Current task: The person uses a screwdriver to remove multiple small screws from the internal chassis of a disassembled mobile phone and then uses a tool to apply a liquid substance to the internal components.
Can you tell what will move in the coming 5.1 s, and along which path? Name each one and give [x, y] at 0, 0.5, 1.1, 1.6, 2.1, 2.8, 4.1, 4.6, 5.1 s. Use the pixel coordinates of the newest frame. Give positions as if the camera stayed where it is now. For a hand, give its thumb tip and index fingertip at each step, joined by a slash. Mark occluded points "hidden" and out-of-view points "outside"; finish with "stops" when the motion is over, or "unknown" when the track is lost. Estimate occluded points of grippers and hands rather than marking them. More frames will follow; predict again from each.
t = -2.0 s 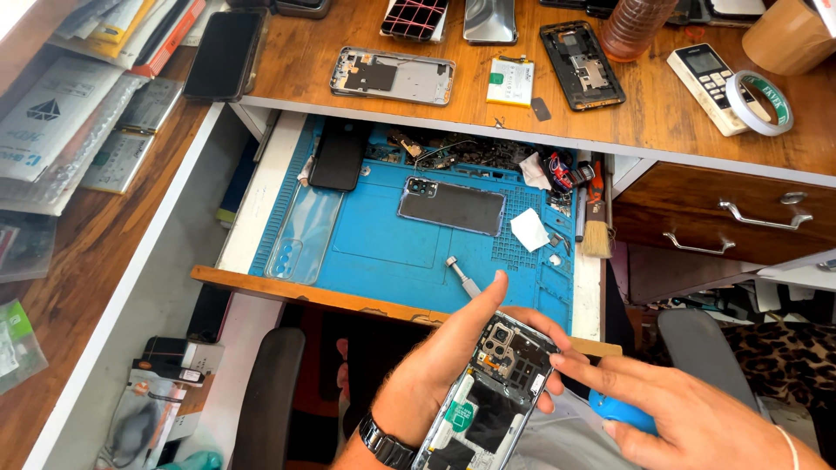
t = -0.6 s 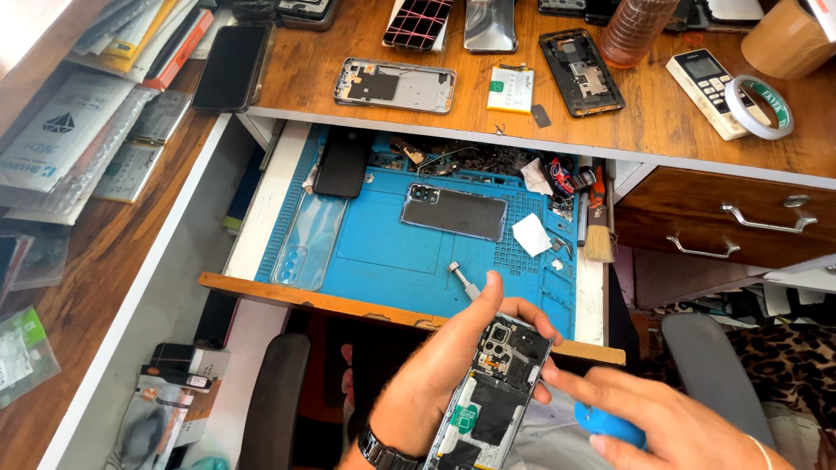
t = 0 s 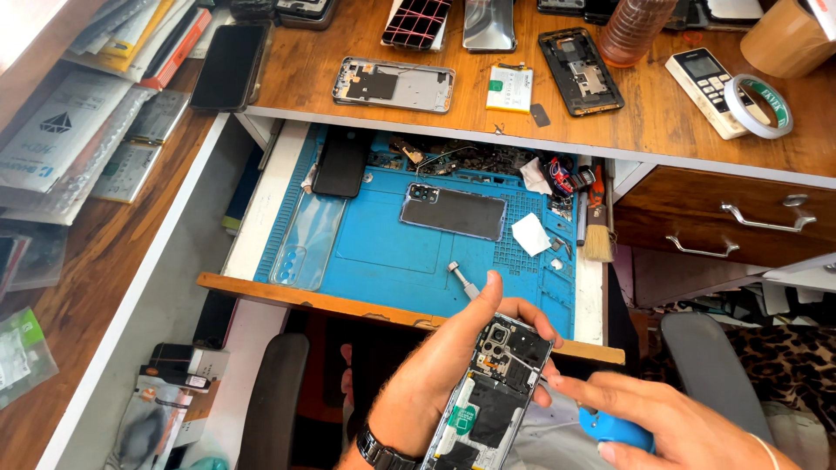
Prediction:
opened phone with exposed internals: [489, 402] [514, 380] [531, 387] [487, 362] [519, 376] [425, 335] [386, 272] [401, 257] [430, 271]
blue cylindrical tool with metal tip: [615, 430] [582, 417] [587, 418] [667, 404] [695, 186] [676, 101] stops
silver precision screwdriver: [468, 285] [468, 285] [468, 285] [468, 285] [468, 285] [468, 285] [451, 261] [488, 303] [521, 322]
left hand: [489, 271]/[540, 334] [533, 323]/[536, 321] [532, 328]/[530, 324] [535, 361]/[528, 362] [527, 309]/[552, 331] [371, 287]/[448, 287] [329, 242]/[393, 223] [349, 235]/[407, 222] [376, 228]/[427, 217]
right hand: [602, 448]/[559, 383] [583, 432]/[555, 361] [586, 425]/[570, 371] [665, 418]/[652, 348] [692, 171]/[701, 110] [516, 243]/[521, 242] [462, 289]/[464, 267] [499, 318]/[506, 311] [535, 341]/[528, 325]

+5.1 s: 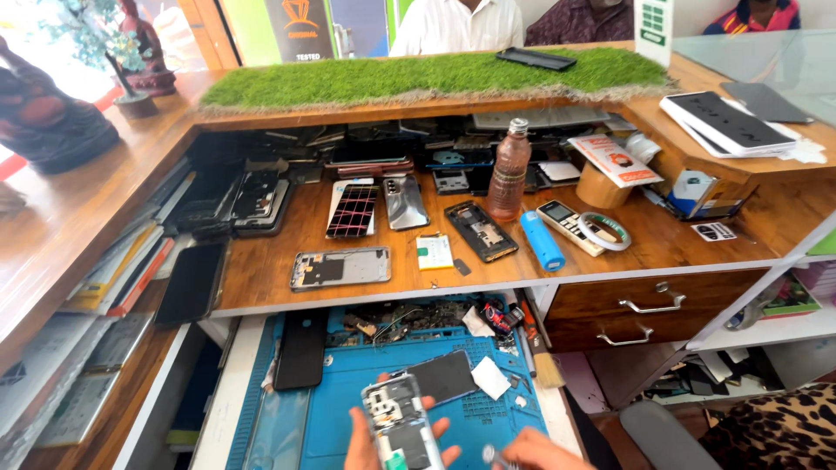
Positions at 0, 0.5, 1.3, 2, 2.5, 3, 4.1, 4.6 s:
opened phone with exposed internals: [404, 433] [415, 463] [416, 468] [399, 418] [410, 433] [413, 437] [416, 444] [417, 445]
silver precision screwdriver: [496, 458] [440, 358] [406, 375] [416, 375] [429, 392] [429, 397] [433, 387] [429, 393]
left hand: [346, 404]/[390, 380] [366, 406]/[404, 384] [368, 418]/[400, 397] [377, 404]/[409, 388] [377, 416]/[407, 400] stops
right hand: outside/[506, 464] [453, 364]/[470, 329] [422, 389]/[438, 342] [436, 373]/[421, 346] [443, 392]/[433, 359] [453, 396]/[442, 363] [433, 409]/[441, 359] [432, 410]/[441, 355]

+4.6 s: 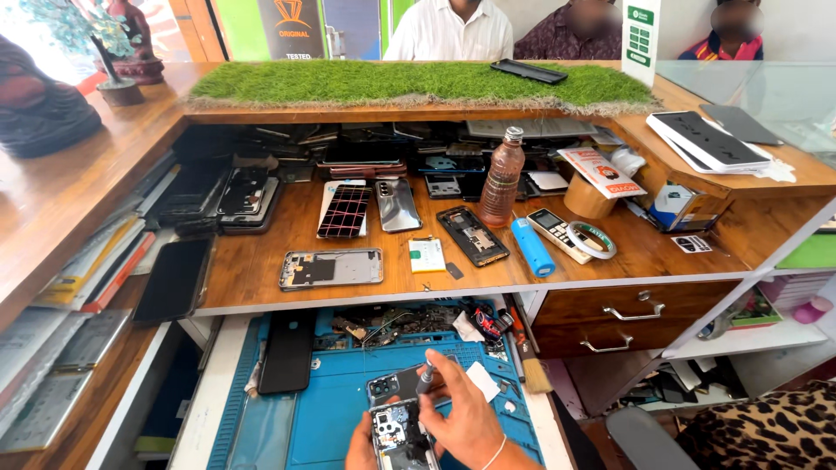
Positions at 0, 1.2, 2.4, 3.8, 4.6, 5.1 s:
opened phone with exposed internals: [405, 441] outside [411, 465] [395, 445] [412, 455] [404, 454]
silver precision screwdriver: [425, 381] [423, 359] [414, 374] [406, 389] [412, 378] [414, 375]
right hand: [424, 402]/[433, 348] [417, 379]/[438, 328] [419, 376]/[417, 344] [418, 393]/[405, 363] [419, 391]/[414, 357] [413, 393]/[417, 346]

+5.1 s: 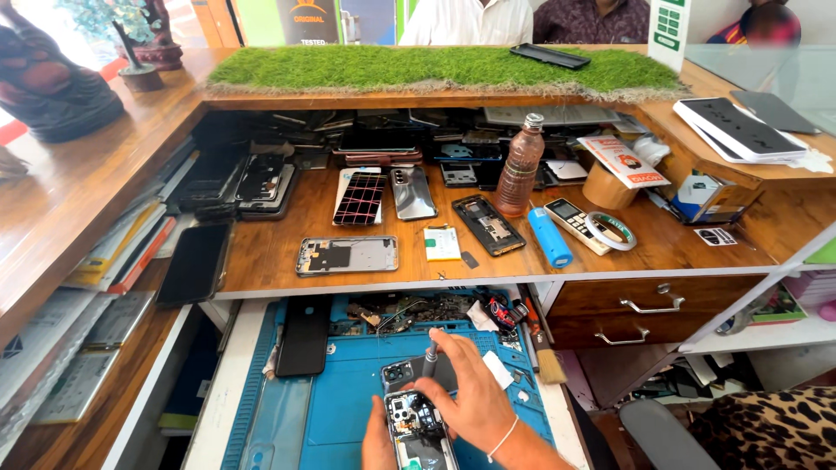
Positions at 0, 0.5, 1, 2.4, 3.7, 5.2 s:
opened phone with exposed internals: [419, 436] [421, 432] [427, 454] stops
silver precision screwdriver: [430, 359] [444, 343] [457, 340] [414, 372] [427, 366] [444, 354]
left hand: [376, 396]/[414, 383] [375, 394]/[414, 382] [373, 392]/[416, 377] [370, 393]/[426, 384] stops
right hand: [429, 376]/[433, 331] [441, 370]/[456, 311] [446, 348]/[450, 336] [418, 375]/[408, 353] [438, 371]/[424, 344] [431, 367]/[433, 358]

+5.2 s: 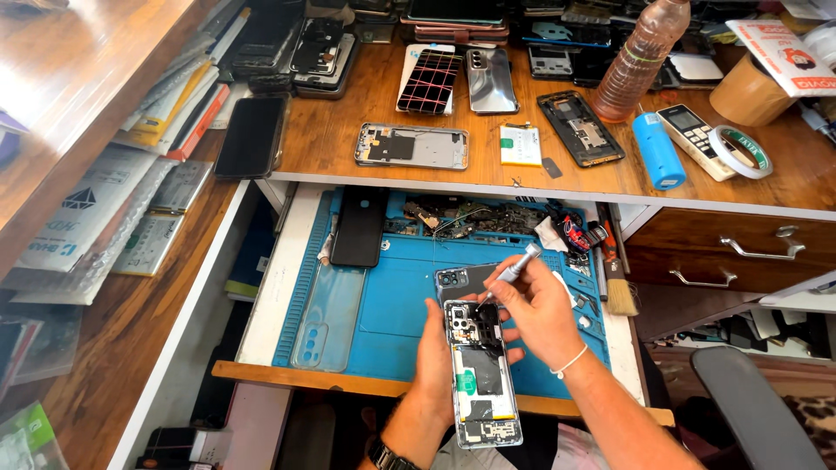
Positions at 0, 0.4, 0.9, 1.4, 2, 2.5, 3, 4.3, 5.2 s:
silver precision screwdriver: [509, 274] [514, 271] [508, 276] [537, 260] [495, 280] [483, 287] [486, 286] [506, 263] [522, 252]
right hand: [493, 286]/[496, 277] [497, 283]/[500, 273] [492, 289]/[496, 279] [522, 265]/[528, 261] [487, 299]/[515, 246] [484, 302]/[484, 265] [490, 300]/[492, 266] [495, 268]/[501, 248] [511, 254]/[539, 220]

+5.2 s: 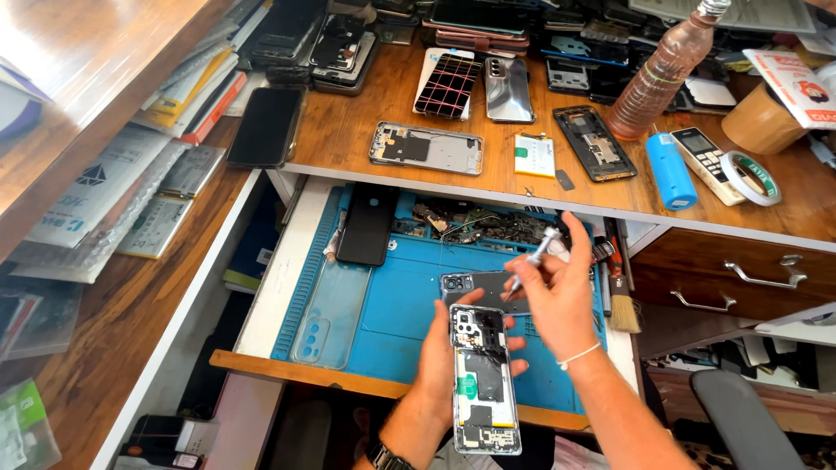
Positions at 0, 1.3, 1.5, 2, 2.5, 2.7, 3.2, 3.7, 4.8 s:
opened phone with exposed internals: [485, 379] [479, 388] [468, 354] [463, 344] [460, 344] [455, 349] [459, 347] [466, 357] [466, 368]
silver precision screwdriver: [533, 261] [484, 307] [471, 303] [475, 299] [476, 299] [475, 304] [486, 304] [489, 307] [483, 301]
left hand: [435, 303]/[481, 293] [450, 322]/[479, 325] [453, 312]/[473, 305] [447, 308]/[467, 301] [442, 315]/[469, 311] [441, 315]/[470, 310] [433, 315]/[457, 309] [443, 324]/[470, 318] [442, 323]/[462, 317]
right hand: [521, 263]/[551, 231] [463, 319]/[485, 290] [472, 308]/[474, 288] [478, 304]/[481, 275] [484, 313]/[478, 279] [490, 308]/[493, 283] [495, 311]/[495, 280] [499, 317]/[500, 285] [477, 325]/[495, 274]

